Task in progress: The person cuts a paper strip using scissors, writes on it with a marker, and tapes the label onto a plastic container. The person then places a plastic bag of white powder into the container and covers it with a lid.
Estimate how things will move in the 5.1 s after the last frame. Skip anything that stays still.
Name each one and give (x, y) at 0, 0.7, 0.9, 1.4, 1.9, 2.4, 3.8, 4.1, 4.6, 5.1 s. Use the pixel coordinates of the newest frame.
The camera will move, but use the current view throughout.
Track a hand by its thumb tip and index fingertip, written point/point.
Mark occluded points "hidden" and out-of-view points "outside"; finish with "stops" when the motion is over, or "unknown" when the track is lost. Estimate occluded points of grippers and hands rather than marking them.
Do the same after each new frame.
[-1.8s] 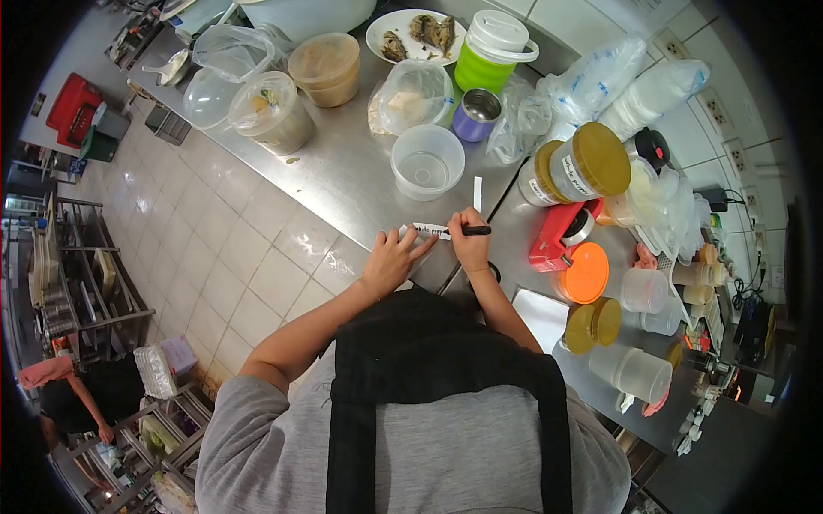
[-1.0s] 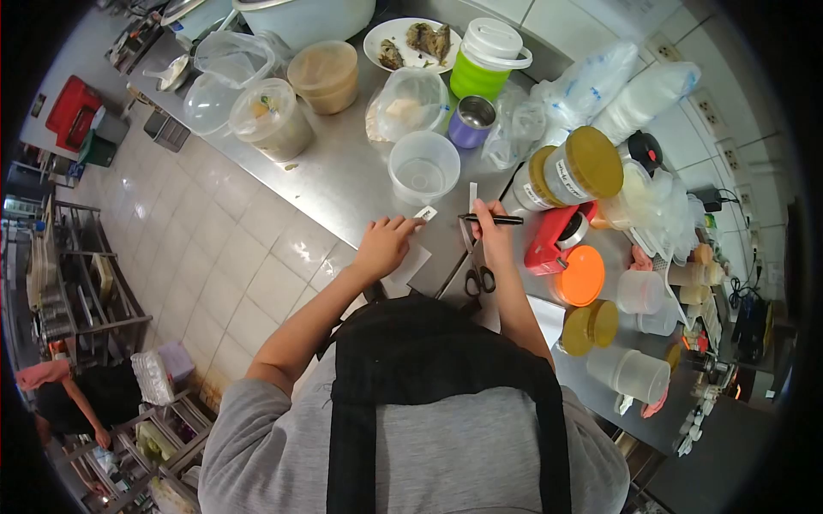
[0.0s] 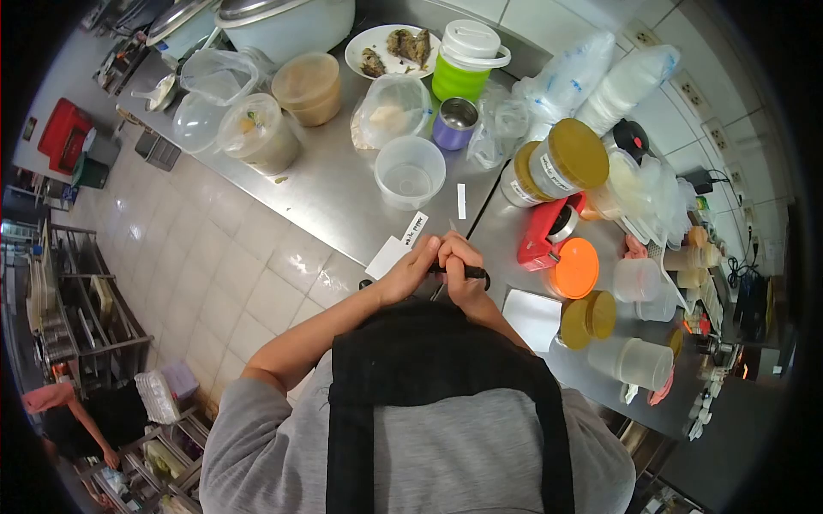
black marker: (460, 271) (487, 251) (496, 245) stops
white paper label with writing: (413, 230) (434, 231) (458, 258) (506, 257) (535, 277) (546, 283) (487, 273) (393, 218) (398, 199) (400, 196)
left hand: (437, 239)/(447, 247) (418, 244)/(415, 232) (444, 257)/(447, 248) (499, 241)/(499, 235) (531, 265)/(526, 248) (541, 273)/(539, 255) (465, 242)/(464, 240) (353, 204)/(357, 204) (362, 183)/(364, 179) (369, 173)/(366, 165)
right hand: (449, 250)/(443, 258) (498, 270)/(494, 252) (473, 264)/(476, 246) (521, 258)/(517, 258) (567, 261)/(555, 266) (527, 318)/(517, 325) (497, 306)/(513, 304) (421, 232)/(442, 232) (424, 205)/(442, 208) (423, 198)/(441, 203)

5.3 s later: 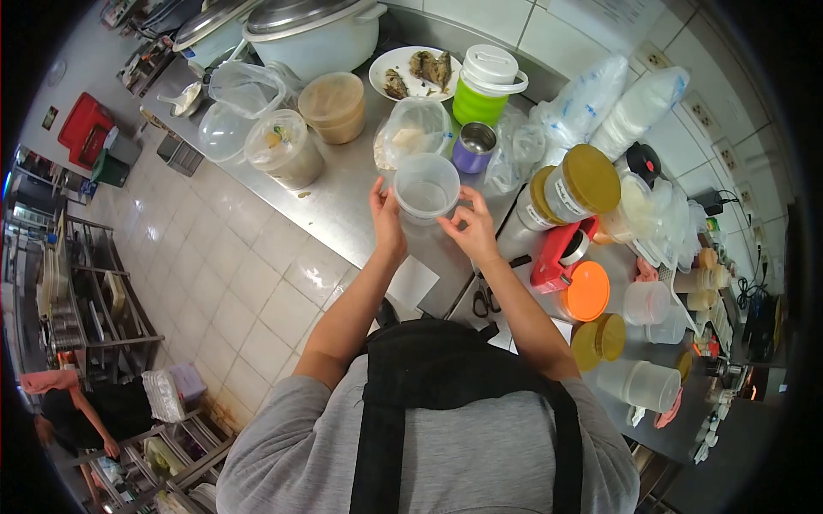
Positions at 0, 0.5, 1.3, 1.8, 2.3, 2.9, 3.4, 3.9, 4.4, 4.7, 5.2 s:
clear plastic container: (426, 189) (423, 196) (425, 201) (425, 201) (425, 201) (425, 201) (425, 201) (427, 201) (434, 202) (435, 199) (428, 212)
left hand: (392, 188)/(383, 179) (381, 177)/(400, 173) (368, 177)/(381, 180) (557, 276)/(549, 297) (537, 284)/(534, 276) (354, 214)/(359, 212) (362, 204)/(368, 202) (390, 190)/(386, 180) (400, 185)/(406, 179) (399, 188)/(403, 184) (397, 206)/(403, 190)
right hand: (441, 221)/(459, 226) (441, 226)/(460, 211) (511, 226)/(511, 218) (574, 277)/(564, 278) (521, 369)/(525, 372) (426, 260)/(444, 262) (428, 251)/(445, 258) (434, 242)/(450, 249) (444, 236)/(459, 244) (445, 234)/(461, 244) (442, 236)/(466, 213)

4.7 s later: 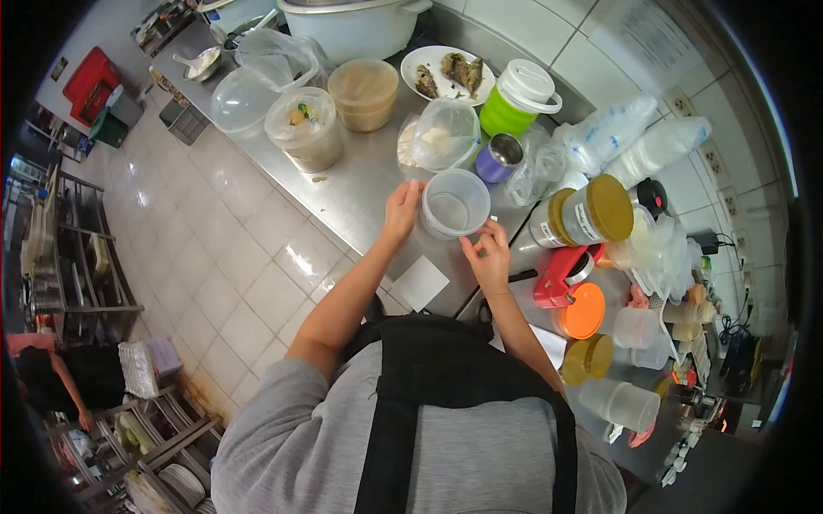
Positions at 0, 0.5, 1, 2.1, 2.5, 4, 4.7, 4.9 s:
clear plastic container: (455, 203) (448, 215) (436, 223) stops
plastic bag of white powder: (438, 135) (438, 135) (438, 135) (441, 116) (438, 127) (424, 176) (433, 187) (438, 186)
left hand: (422, 187)/(424, 184) (421, 205)/(427, 190) (415, 207)/(415, 195) (391, 112)/(414, 123) (371, 116)/(407, 110) (375, 141)/(386, 135) (413, 142)/(410, 136) (423, 150)/(417, 144)
right hand: (463, 240)/(479, 252) (462, 241)/(488, 222) (475, 191)/(474, 170) (440, 69)/(437, 65) (460, 58)/(444, 59) (472, 188)/(470, 180) (478, 195)/(479, 182) (473, 206)/(472, 191)

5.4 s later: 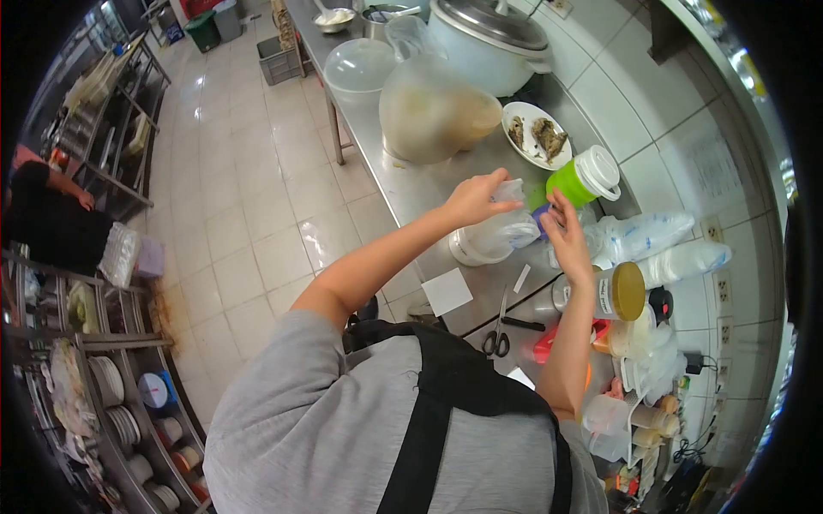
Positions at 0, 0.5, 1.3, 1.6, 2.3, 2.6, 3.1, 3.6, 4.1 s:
plastic bag of white powder: (504, 224) (504, 229) (505, 240) (507, 239) (522, 237) (524, 234) (527, 234) (519, 251) (517, 248)
left hand: (519, 207)/(505, 181) (487, 232)/(482, 207) (493, 215)/(489, 207) (481, 234)/(473, 226) (496, 200)/(499, 196) (500, 194)/(503, 190) (504, 199)/(507, 190) (526, 215)/(524, 206) (486, 229)/(499, 218)
right hand: (537, 220)/(552, 191) (536, 199)/(536, 200) (523, 223)/(528, 222) (528, 215)/(530, 214) (557, 221)/(559, 215) (557, 220)/(559, 213) (568, 213)/(567, 207) (525, 227)/(530, 212) (541, 234)/(537, 224)

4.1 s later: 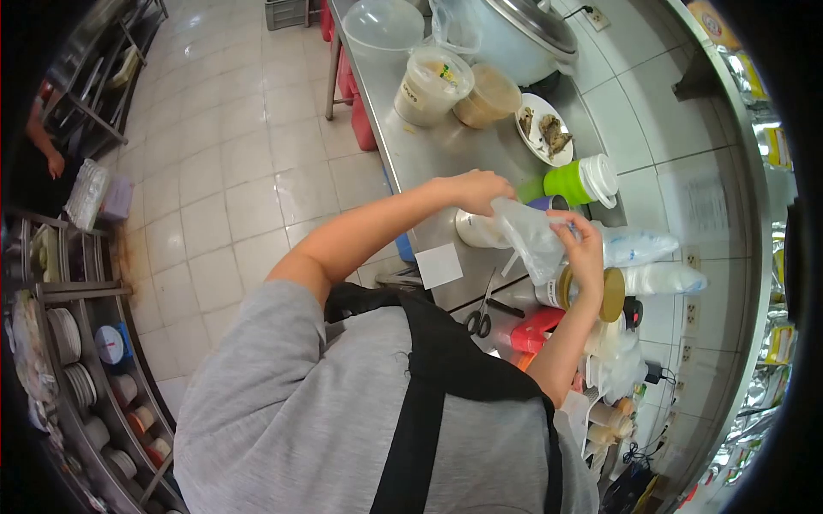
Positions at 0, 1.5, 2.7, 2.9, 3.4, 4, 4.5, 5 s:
white paper label with writing: hidden hidden hidden hidden hidden (493, 239) (540, 243) (560, 250)
clear plastic container: (481, 227) (500, 218) (514, 231) (514, 234) (517, 235) (507, 234) (553, 247) (580, 240)
plastic bag of white powder: (530, 235) (617, 243) (594, 239) stops
mustard-yellow round lid: hidden hidden (534, 415) (533, 410) (600, 353) (523, 229) (567, 242) (591, 248)
left hand: (495, 210)/(508, 202) (465, 248)/(489, 177) (494, 258)/(506, 204) (496, 265)/(505, 204) (499, 266)/(511, 208) (498, 260)/(509, 208) (523, 205)/(525, 217) (563, 200)/(568, 204)
right hand: (555, 227)/(552, 217) (646, 245)/(647, 252) (540, 406)/(548, 420) (533, 398)/(540, 416) (617, 371)/(600, 326) (498, 254)/(523, 210) (536, 258)/(576, 224) (627, 258)/(595, 266)

